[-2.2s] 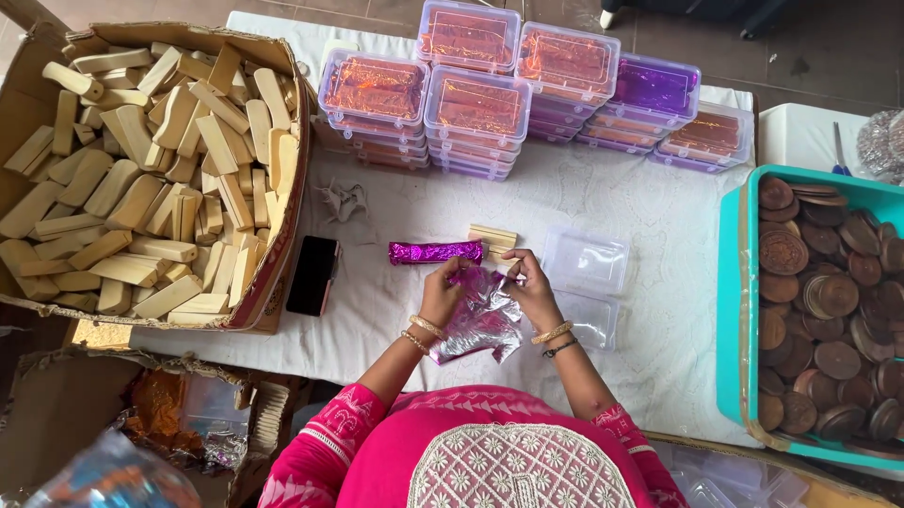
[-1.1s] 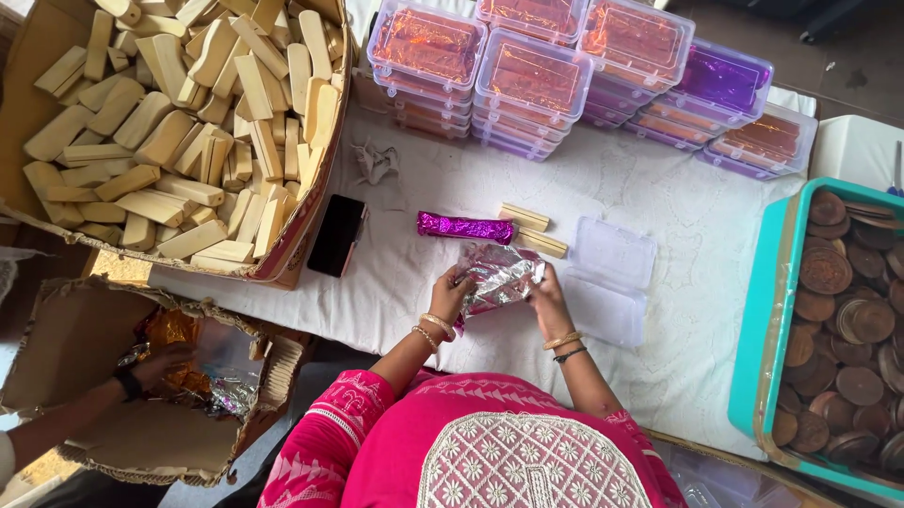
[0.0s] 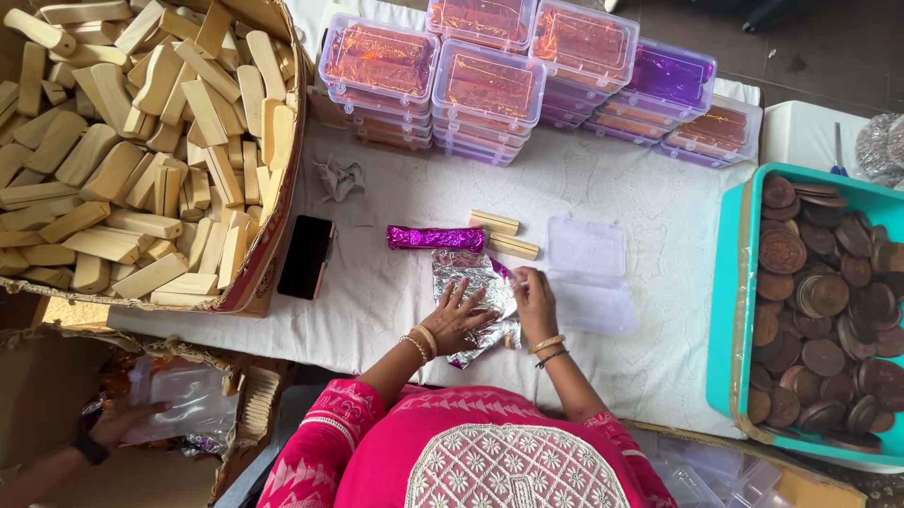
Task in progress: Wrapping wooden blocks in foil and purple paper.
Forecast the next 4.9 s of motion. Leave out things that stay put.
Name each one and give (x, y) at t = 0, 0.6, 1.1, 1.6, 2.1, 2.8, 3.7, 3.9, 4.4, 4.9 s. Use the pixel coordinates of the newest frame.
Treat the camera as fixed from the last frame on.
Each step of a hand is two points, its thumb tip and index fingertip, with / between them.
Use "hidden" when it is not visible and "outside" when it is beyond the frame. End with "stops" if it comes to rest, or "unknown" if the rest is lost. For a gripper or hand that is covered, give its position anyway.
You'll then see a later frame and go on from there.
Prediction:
purple and silver foil sheet: (475, 299) (479, 295) (476, 300) (475, 296) (477, 302) (474, 317) stops
pale wooden block: (514, 247) (507, 249) (495, 274) (474, 302) (479, 304) (474, 304) (479, 306) (478, 304) (477, 301) (478, 297)
pale wooden block: (494, 223) (494, 223) (494, 223) (494, 223) (492, 224) (487, 286) stops
left hand: (476, 350)/(498, 312) (460, 335)/(490, 317) (464, 330)/(487, 312) (465, 312)/(468, 287) (464, 313)/(468, 295) (463, 317)/(460, 293) (462, 313)/(457, 289) (464, 309)/(459, 280) stops
right hand: (510, 284)/(518, 268) (516, 261)/(520, 246) (506, 289)/(518, 273) (485, 315)/(488, 300) (501, 235)/(500, 216) (499, 302)/(498, 278) (493, 305)/(489, 285) (493, 307)/(485, 287) stops

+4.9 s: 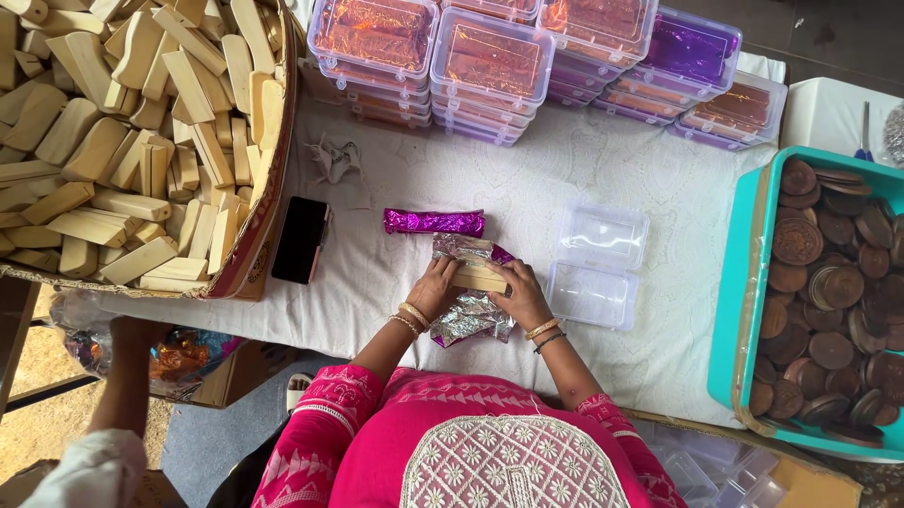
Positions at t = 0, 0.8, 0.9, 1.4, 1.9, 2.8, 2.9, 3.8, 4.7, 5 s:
left hand: (463, 292)/(461, 261) (460, 292)/(453, 266) (460, 292)/(454, 267) (460, 289)/(452, 268) (459, 288)/(457, 270) (451, 292)/(458, 284) (450, 294)/(458, 284) (464, 289)/(474, 262) stops
right hand: (489, 295)/(489, 264) (480, 257)/(498, 234) (485, 253)/(495, 232) (507, 274)/(500, 270) (496, 294)/(496, 284) (492, 290)/(488, 283) (492, 290)/(489, 284) (500, 297)/(502, 292) (489, 294)/(487, 263) (491, 294)/(491, 265)

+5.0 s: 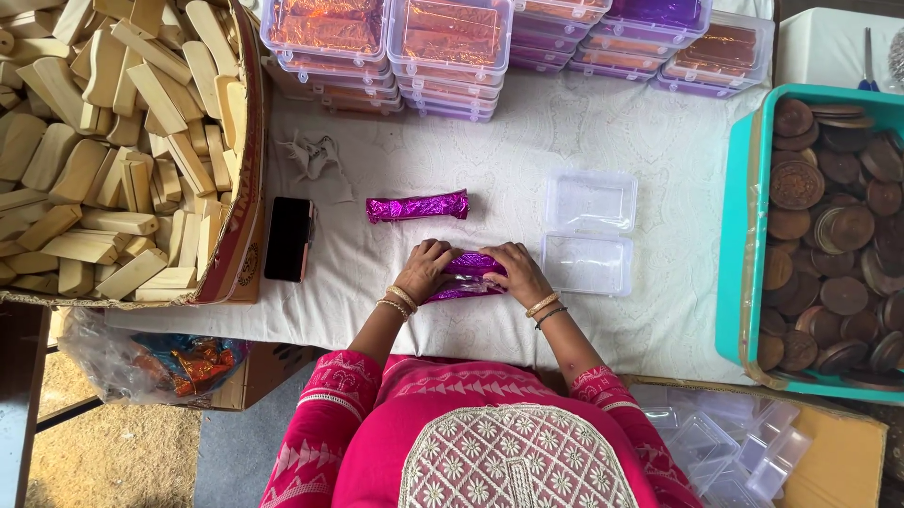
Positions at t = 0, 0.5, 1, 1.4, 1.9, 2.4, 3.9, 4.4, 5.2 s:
left hand: (454, 279)/(461, 252) (451, 278)/(460, 252) (450, 279)/(453, 250) (446, 281)/(449, 254) (448, 281)/(449, 254) (447, 281)/(448, 255) (439, 285)/(449, 260) (437, 285)/(451, 266) (430, 281)/(449, 269)
right hand: (484, 280)/(480, 250) (496, 273)/(489, 251) (501, 270)/(495, 250) (484, 273)/(507, 251) (483, 273)/(495, 250) (499, 274)/(499, 259) (477, 282)/(476, 259) (482, 282)/(478, 261) (465, 294)/(469, 283)

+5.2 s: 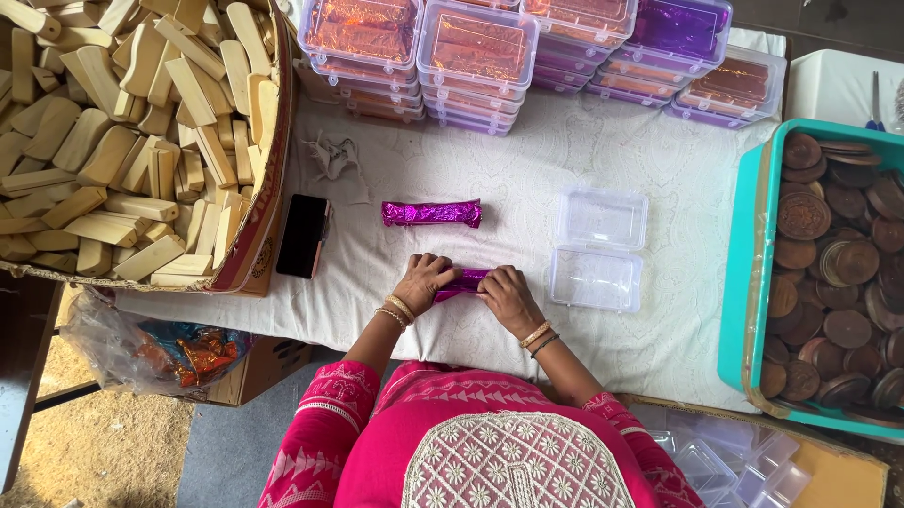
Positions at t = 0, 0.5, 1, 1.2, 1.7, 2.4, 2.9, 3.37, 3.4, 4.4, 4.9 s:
purple and silver foil sheet: (465, 282) (466, 285) (467, 279) (467, 280) (467, 273) (477, 274) (492, 279) (484, 282) (486, 281) (540, 279) (593, 281)
left hand: (443, 283)/(463, 273) (445, 289)/(462, 272) (439, 299)/(462, 272) (455, 318)/(463, 272) (449, 271)/(447, 265) (468, 287)/(485, 271) (477, 287)/(483, 269) (477, 288)/(481, 267) (477, 288)/(482, 267) (536, 287)/(541, 266) (593, 283)/(597, 267)
right hand: (478, 298)/(483, 288) (486, 300)/(487, 289) (490, 273)/(492, 268) (489, 268)/(492, 264) (486, 271)/(491, 264) (493, 271)/(494, 263) (517, 261)/(516, 254) (496, 292)/(494, 267) (496, 292)/(495, 266) (569, 294)/(573, 279) (635, 291)/(634, 282)

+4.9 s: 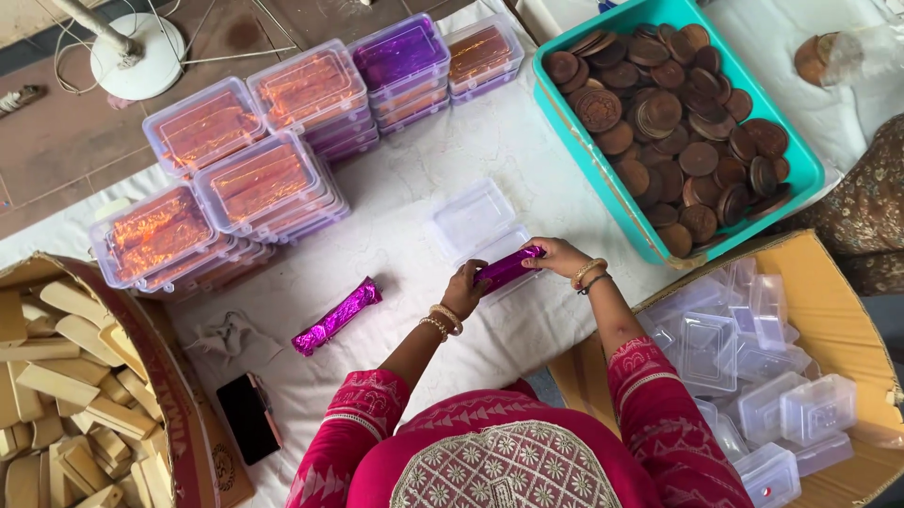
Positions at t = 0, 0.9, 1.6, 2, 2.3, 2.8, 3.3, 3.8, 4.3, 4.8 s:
purple foil-wrapped bundle: (336, 317) (336, 317) (336, 317) (336, 317) (344, 307) (348, 315) (355, 317) (365, 321) (425, 286) (490, 251)
left hand: (489, 279)/(484, 264) (488, 288)/(483, 279) (487, 284)/(485, 270) (410, 303)/(397, 281) (350, 321)/(330, 296) (340, 327)/(338, 300) (354, 333)/(336, 311) (360, 343)/(341, 319) (420, 306)/(400, 280) (480, 276)/(475, 241)
right hand: (521, 263)/(519, 254) (521, 277)/(523, 264) (532, 262)/(526, 254) (523, 272)/(520, 259) (448, 306)/(445, 298) (379, 297)/(386, 274) (371, 304)/(360, 283) (369, 330)/(356, 303) (441, 266)/(437, 260) (515, 231)/(515, 227)

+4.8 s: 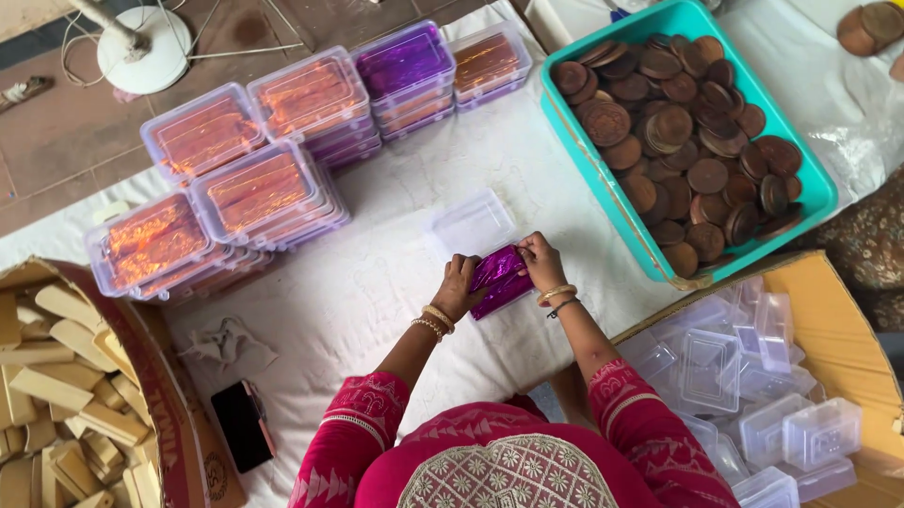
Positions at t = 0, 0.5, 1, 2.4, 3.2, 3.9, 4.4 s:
left hand: (484, 294)/(480, 258) (484, 290)/(475, 260) (484, 284)/(475, 254) (458, 283)/(465, 270) (461, 286)/(462, 273) (459, 278)/(454, 271) (441, 251)/(427, 227)
right hand: (521, 249)/(521, 245) (517, 249)/(517, 248) (514, 264)/(512, 243) (501, 269)/(488, 248) (503, 266)/(488, 248) (504, 269)/(493, 244) (544, 256)/(536, 253)

